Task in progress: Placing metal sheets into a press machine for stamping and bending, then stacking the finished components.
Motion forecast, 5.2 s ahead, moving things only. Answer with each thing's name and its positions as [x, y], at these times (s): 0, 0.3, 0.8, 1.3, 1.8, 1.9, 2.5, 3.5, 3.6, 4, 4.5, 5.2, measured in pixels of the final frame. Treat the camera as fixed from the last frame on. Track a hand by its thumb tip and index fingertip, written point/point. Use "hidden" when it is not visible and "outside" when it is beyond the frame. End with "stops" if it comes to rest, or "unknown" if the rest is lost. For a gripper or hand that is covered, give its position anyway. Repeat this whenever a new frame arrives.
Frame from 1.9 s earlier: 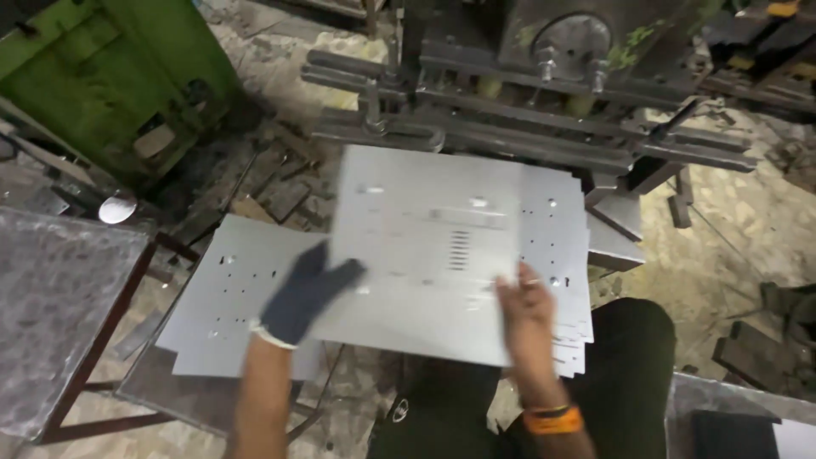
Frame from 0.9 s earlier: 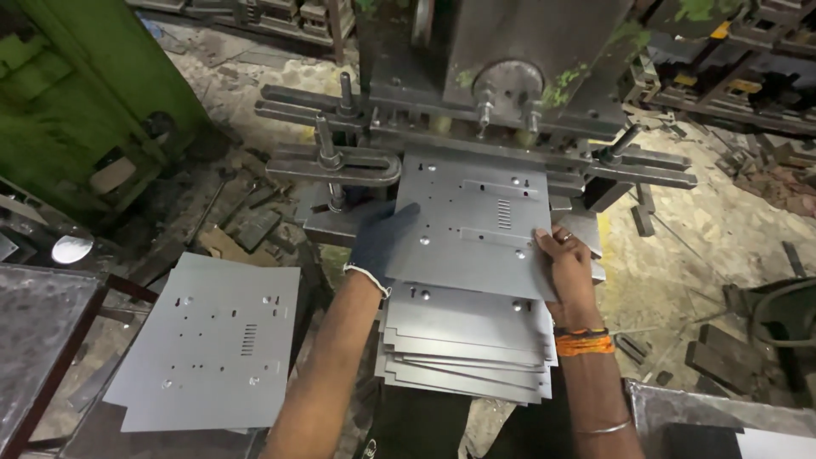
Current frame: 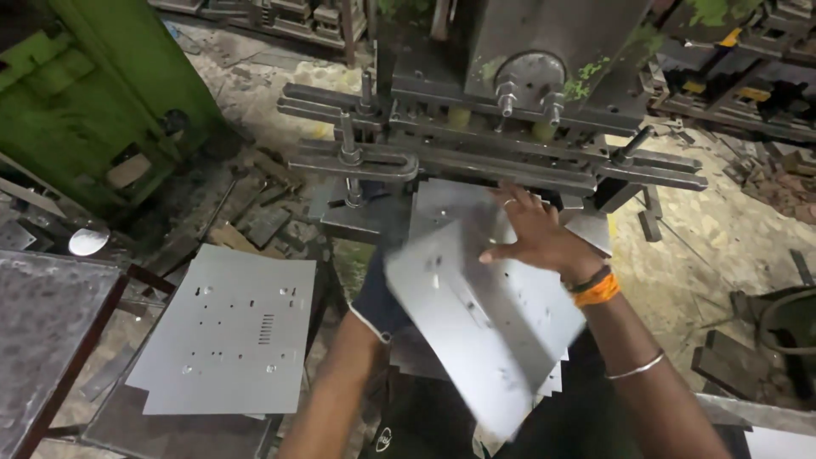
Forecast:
perforated metal sheet: [485, 312] [495, 257] [483, 211] [480, 215] [488, 236] [482, 268] [471, 274] stops
perforated metal sheet: [235, 331] [235, 331] [235, 331] [235, 331] [231, 330] [206, 335] [207, 342] [188, 351] [189, 350] [187, 351] [187, 353] [174, 356]
left hand: [446, 256]/[463, 242] [444, 251]/[452, 235] [435, 187]/[444, 185] [351, 219]/[353, 217] [225, 270]/[165, 275] [185, 265]/[148, 294] [194, 244]/[166, 231] [200, 274]/[183, 288] [198, 264]/[183, 283] [195, 259]/[181, 277] [198, 272]/[179, 266] [179, 249]/[164, 267]
right hand: [482, 261]/[489, 189] [518, 237]/[554, 205] [549, 216]/[548, 219] [542, 218]/[540, 221] [551, 253]/[544, 239] [541, 276]/[549, 253] [514, 284]/[525, 270] [275, 436]/[253, 379] [276, 431]/[252, 379] [282, 427]/[252, 381] stops

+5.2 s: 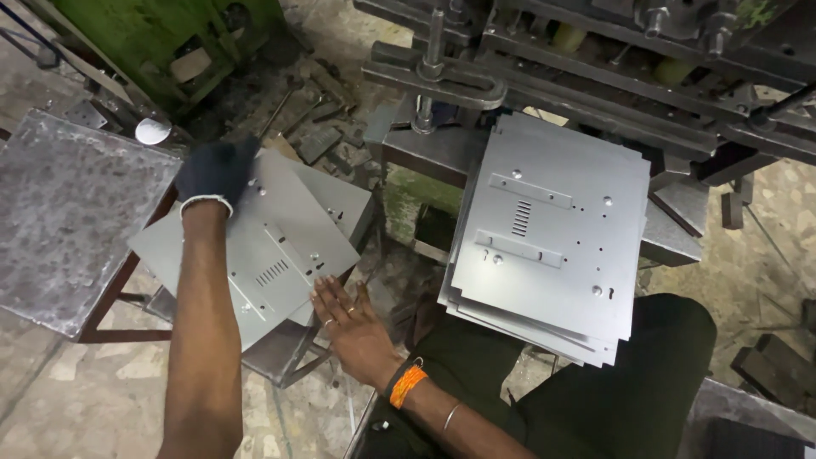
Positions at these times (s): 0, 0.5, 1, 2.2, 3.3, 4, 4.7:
perforated metal sheet: [247, 250] [270, 230] [380, 245] [618, 153] [612, 287] [637, 160] [616, 151]
left hand: [254, 144]/[236, 162] [218, 133]/[218, 140] [285, 147]/[299, 142] [536, 138]/[537, 140] [542, 220]/[557, 199] [553, 146]/[557, 134] [445, 139]/[448, 140]
right hand: [336, 342]/[315, 292] [331, 308]/[346, 276] [423, 284]/[438, 252] [661, 173]/[651, 175] [586, 214]/[603, 149] [678, 189]/[665, 183] [662, 178]/[659, 173]

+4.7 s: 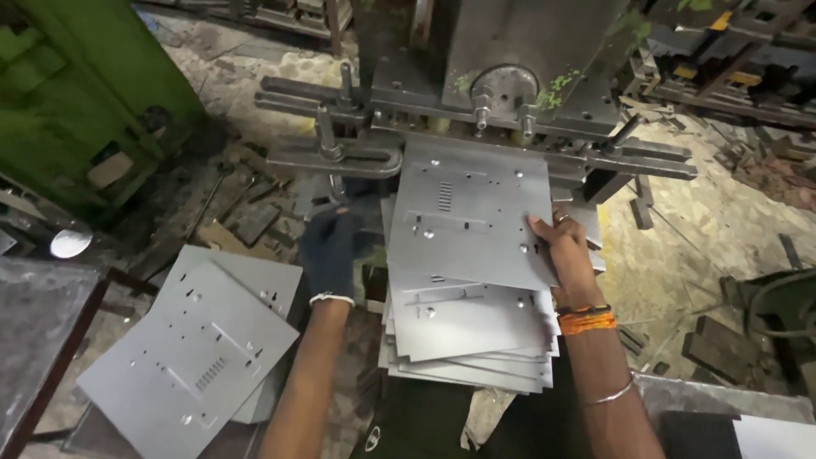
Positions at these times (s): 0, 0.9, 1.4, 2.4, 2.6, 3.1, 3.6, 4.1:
perforated metal sheet: [473, 212] [473, 334] stops
perforated metal sheet: [191, 362] [146, 370] [186, 321] [474, 247] [480, 217] [472, 214] [471, 222] [467, 292]
left hand: [346, 216]/[349, 216] [105, 300]/[80, 297] [142, 258]/[131, 253] [422, 245]/[429, 218] [428, 209]/[432, 205] [417, 198]/[420, 191] [414, 199]/[418, 191] [386, 224]/[429, 223]
right hand: [533, 218]/[532, 212] [503, 284]/[511, 267] [359, 378]/[356, 353] [553, 246]/[546, 237] [548, 219]/[540, 212] [533, 211]/[529, 207] [530, 212]/[534, 205] [474, 247]/[478, 207]

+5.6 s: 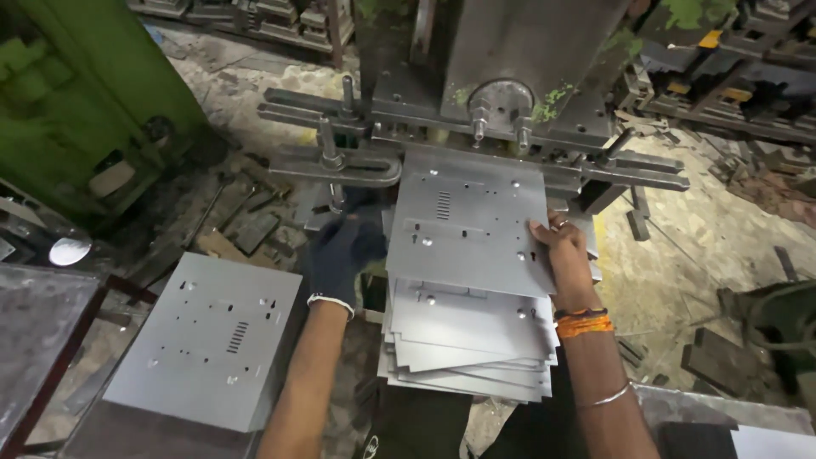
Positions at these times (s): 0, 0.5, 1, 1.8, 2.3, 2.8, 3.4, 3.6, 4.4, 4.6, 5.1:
perforated metal sheet: [472, 219] [460, 332] stops
perforated metal sheet: [207, 339] [207, 339] [207, 339] [207, 339] [210, 342] [198, 348] [385, 285] [458, 253] [463, 226] stops
small thin metal strip: hidden [570, 240] [321, 343] [246, 405] [247, 407] hidden hidden hidden hidden hidden hidden
left hand: [354, 219]/[359, 219] [298, 250]/[329, 230] [248, 304]/[271, 263] [112, 345]/[94, 319] [121, 351]/[122, 354] [73, 339]/[84, 365] [301, 301]/[307, 283] [397, 274]/[400, 254] [407, 216]/[412, 217] [408, 217]/[412, 218] [405, 218]/[407, 208]
right hand: [532, 224]/[528, 213] [554, 254]/[570, 238] [331, 348]/[325, 331] [248, 391]/[256, 402] [242, 397]/[260, 412] [239, 397]/[252, 390] [438, 322]/[457, 293] [518, 288]/[526, 267] [521, 242]/[524, 234] stops

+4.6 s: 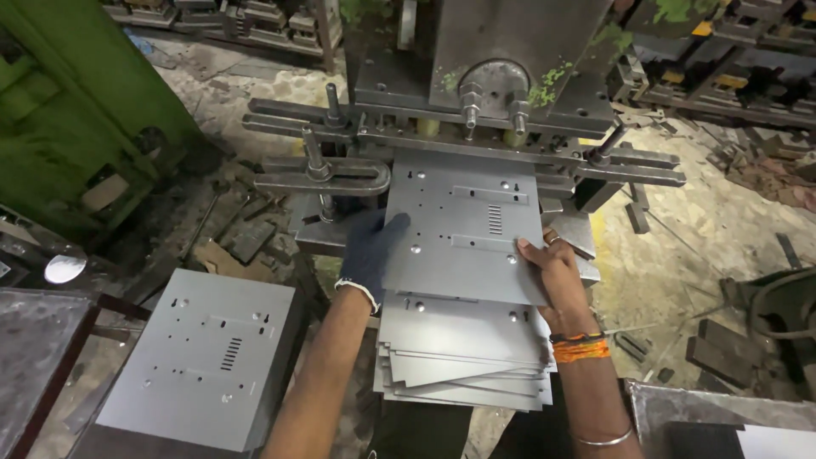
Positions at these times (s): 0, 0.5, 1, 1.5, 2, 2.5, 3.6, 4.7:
perforated metal sheet: [464, 227] [465, 231] [465, 319] [477, 288] [466, 225] [464, 227] [471, 297] [493, 309]
stack of notched metal sheets: [463, 365] [463, 365] [463, 365] [463, 365] [463, 365] [463, 365] [463, 365] [476, 324]
left hand: [405, 221]/[409, 222] [401, 222]/[403, 212] [384, 269]/[417, 255] [425, 293]/[438, 275] [415, 209]/[420, 207] [398, 224]/[398, 232] [403, 277]/[369, 252] [457, 292]/[401, 237]
right hand: [522, 243]/[523, 232] [521, 243]/[525, 232] [480, 275]/[476, 228] [520, 262]/[549, 224] [528, 223]/[524, 220] [524, 221]/[526, 227] [529, 285]/[559, 271] [563, 319]/[545, 315]

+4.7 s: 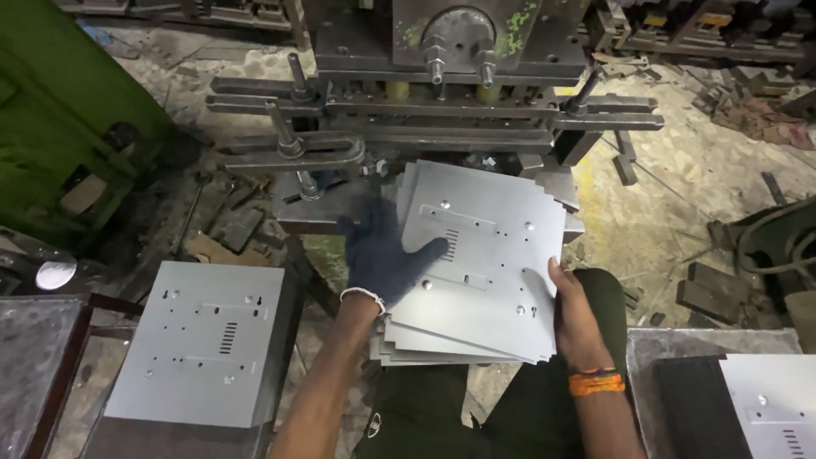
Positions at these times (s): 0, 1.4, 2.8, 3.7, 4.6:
perforated metal sheet: [479, 258] [507, 284] [498, 275] [470, 270] [479, 284]
stack of notched metal sheets: [467, 278] [484, 291] [496, 290] [473, 284] [471, 293]
left hand: [444, 247]/[382, 197] [470, 260]/[430, 197] [456, 262]/[422, 203] [435, 264]/[397, 202] [441, 263]/[410, 201]
right hand: [551, 263]/[534, 263] [587, 286]/[568, 272] [575, 241]/[553, 232] [545, 246]/[523, 242] [557, 278]/[547, 260]

